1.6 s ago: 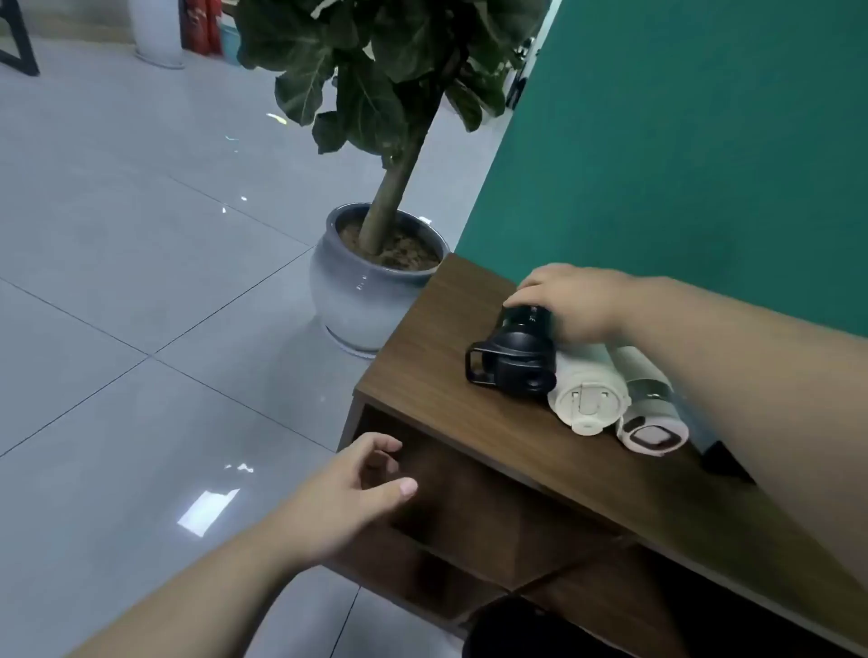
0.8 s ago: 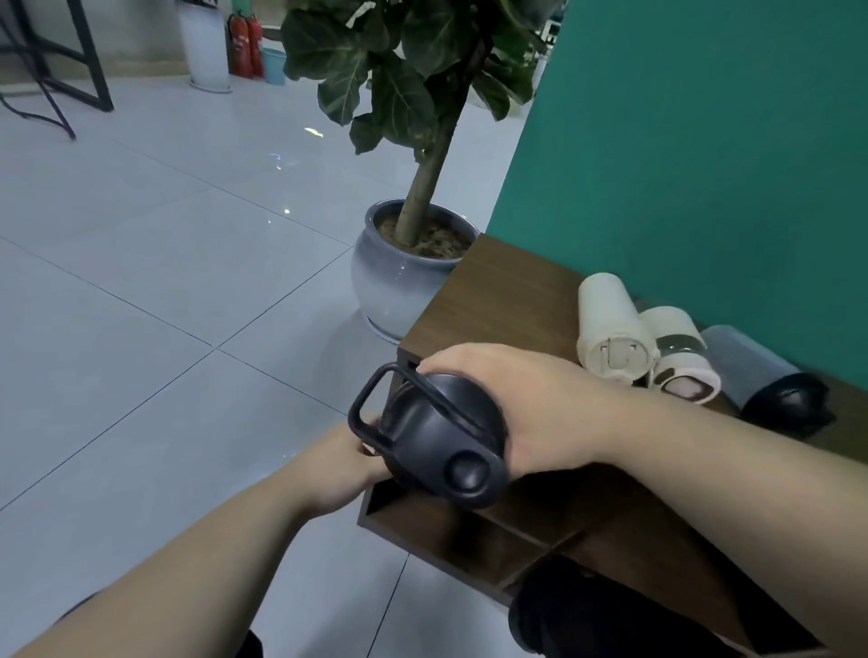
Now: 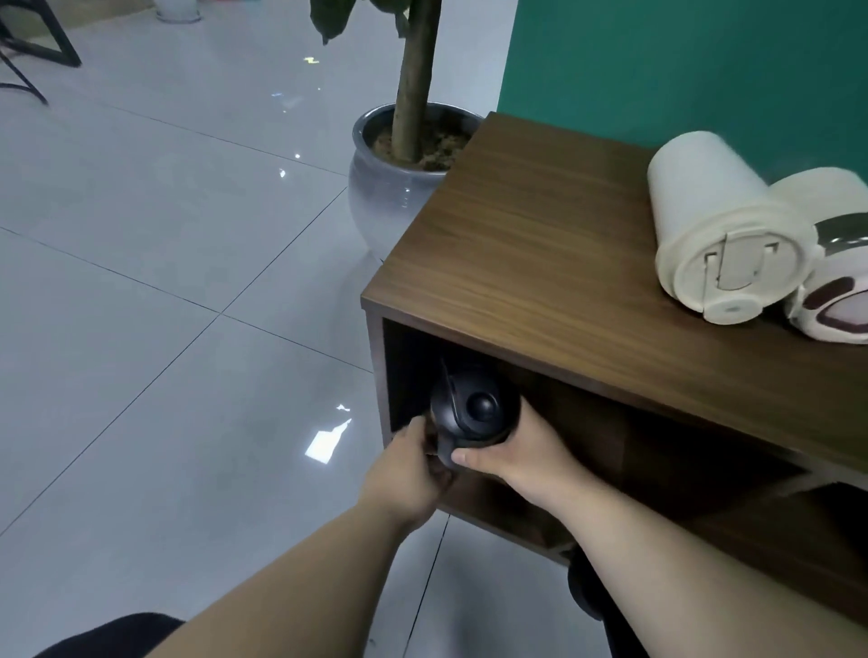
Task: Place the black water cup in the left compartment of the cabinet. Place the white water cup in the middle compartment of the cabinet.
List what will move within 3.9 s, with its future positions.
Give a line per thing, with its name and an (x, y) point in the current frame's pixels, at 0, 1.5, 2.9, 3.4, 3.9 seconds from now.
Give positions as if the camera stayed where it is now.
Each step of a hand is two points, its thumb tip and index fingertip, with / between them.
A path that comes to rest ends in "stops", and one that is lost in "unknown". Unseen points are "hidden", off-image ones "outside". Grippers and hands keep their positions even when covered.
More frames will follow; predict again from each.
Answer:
white lidded coffee cup: (723, 228) (723, 228) (710, 190) (842, 348) (603, 557)
left hand: (458, 463)/(445, 437) (451, 453)/(428, 412) (523, 443)/(514, 444) (528, 487)/(512, 399) (590, 642)/(581, 514)
right hand: (455, 468)/(470, 402) (465, 474)/(498, 427) (650, 259)/(799, 123) (805, 413)/outside outside/(664, 476)

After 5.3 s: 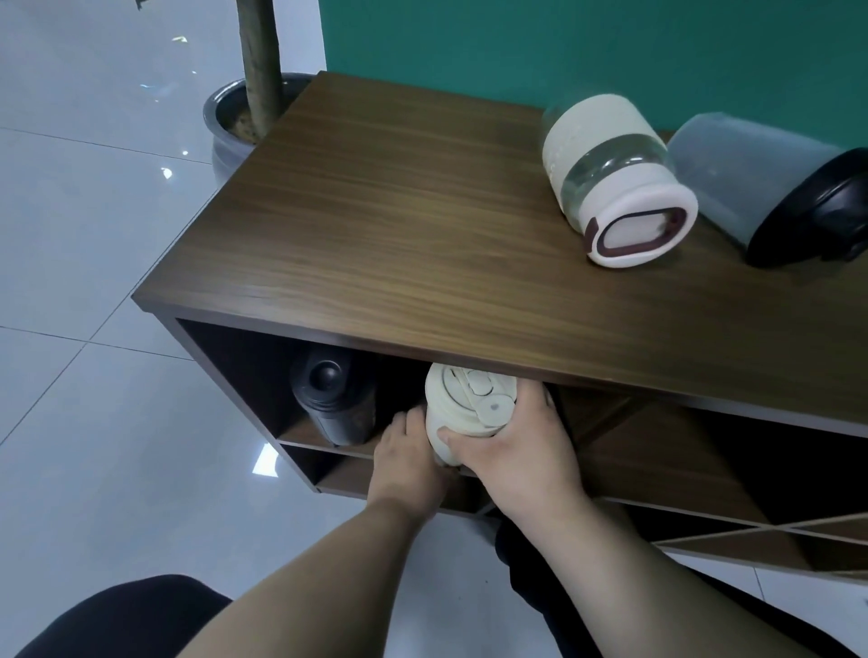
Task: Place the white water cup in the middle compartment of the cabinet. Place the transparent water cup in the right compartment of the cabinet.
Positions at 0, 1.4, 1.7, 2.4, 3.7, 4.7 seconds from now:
glass bottle with pink lid and cream sleeve: (614, 179) (614, 179) (620, 170) (722, 337) (619, 445) (650, 443)
left hand: (448, 455)/(424, 417) (526, 523)/(504, 488) (519, 455)/(521, 441) (565, 515)/(555, 469) (612, 485)/(581, 458) (671, 541)/(630, 496)
right hand: (434, 436)/(489, 370) (569, 493)/(589, 417) (603, 244)/(726, 189) outside (640, 441)/(640, 426) (729, 504)/(725, 425)

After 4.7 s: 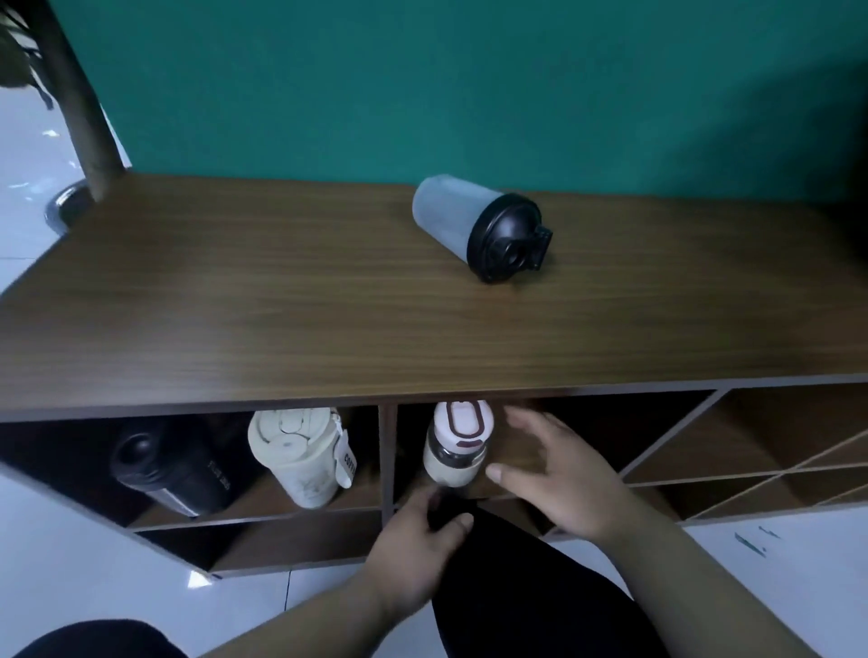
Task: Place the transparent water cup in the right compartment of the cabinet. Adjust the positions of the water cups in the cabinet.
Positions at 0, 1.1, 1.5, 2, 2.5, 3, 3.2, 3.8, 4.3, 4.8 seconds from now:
translucent shaker cup with black lid: (479, 227) (485, 249) (648, 479) (555, 450) (549, 444) (555, 442) (559, 442) (581, 451) (576, 447) (571, 435)
left hand: (478, 519)/(457, 490) (421, 493)/(437, 473) (508, 549)/(504, 478) (562, 503)/(536, 443) (547, 483)/(515, 428) (543, 480)/(513, 422) (552, 501)/(512, 429) (526, 518)/(505, 491) (578, 412)/(539, 402) (581, 427)/(557, 421)
right hand: (485, 472)/(495, 410) (479, 257)/(566, 219) (684, 557)/(692, 381) (570, 484)/(555, 397) (560, 462)/(547, 402) (556, 460)/(560, 389) (563, 476)/(579, 374) (581, 503)/(603, 427) (594, 456)/(592, 398) (592, 462)/(582, 404)

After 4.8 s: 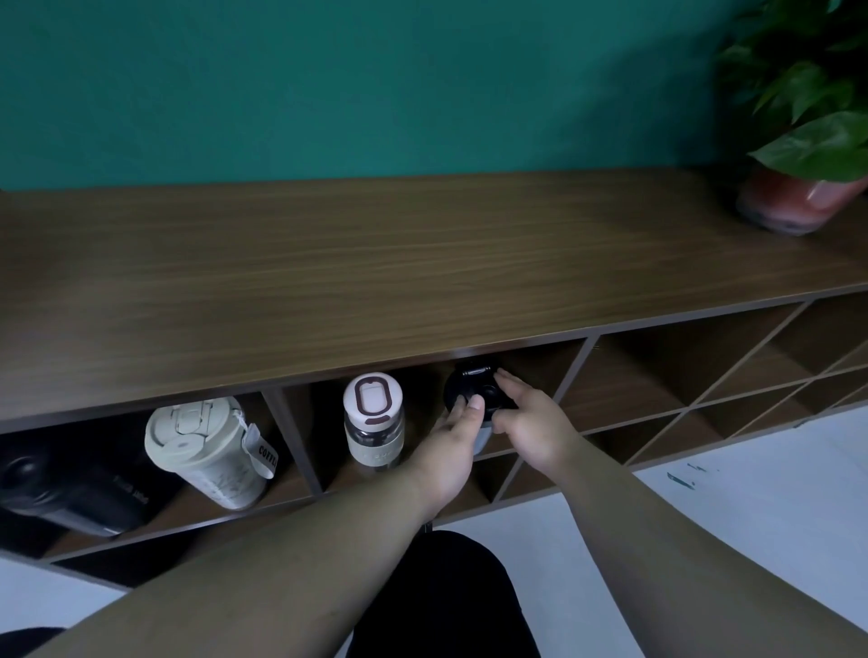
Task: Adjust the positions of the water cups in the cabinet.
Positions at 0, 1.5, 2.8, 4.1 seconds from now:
white lidded coffee cup: (208, 452) (208, 452) (190, 455) (147, 449)
glass bottle with pink lid and cream sleeve: (374, 419) (373, 415) (350, 425) (350, 425)
left hand: (476, 390)/(467, 389) (351, 407)/(364, 394) (140, 436)/(162, 426) (48, 527)/(79, 534)
right hand: (493, 421)/(486, 370) (382, 425)/(374, 379) (216, 416)/(210, 400) (21, 521)/(33, 472)

